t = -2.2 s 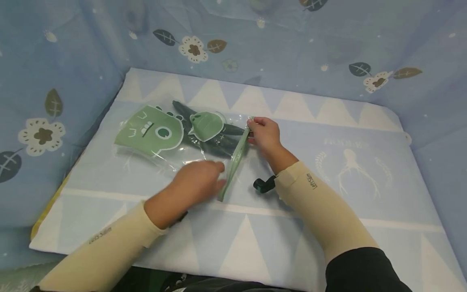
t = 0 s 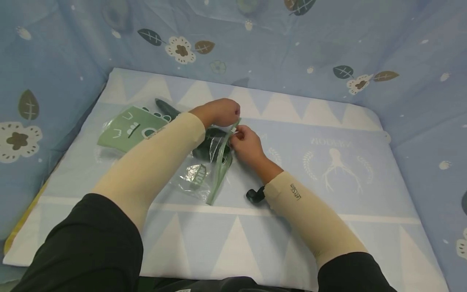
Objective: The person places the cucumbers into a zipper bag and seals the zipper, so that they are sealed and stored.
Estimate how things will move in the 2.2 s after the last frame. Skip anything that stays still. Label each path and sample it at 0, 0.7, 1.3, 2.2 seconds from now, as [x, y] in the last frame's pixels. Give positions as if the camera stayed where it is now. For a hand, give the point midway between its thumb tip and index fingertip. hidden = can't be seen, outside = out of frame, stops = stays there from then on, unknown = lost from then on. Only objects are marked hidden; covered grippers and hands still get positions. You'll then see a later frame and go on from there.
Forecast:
right hand: [231, 132] [231, 129] [229, 151] unknown

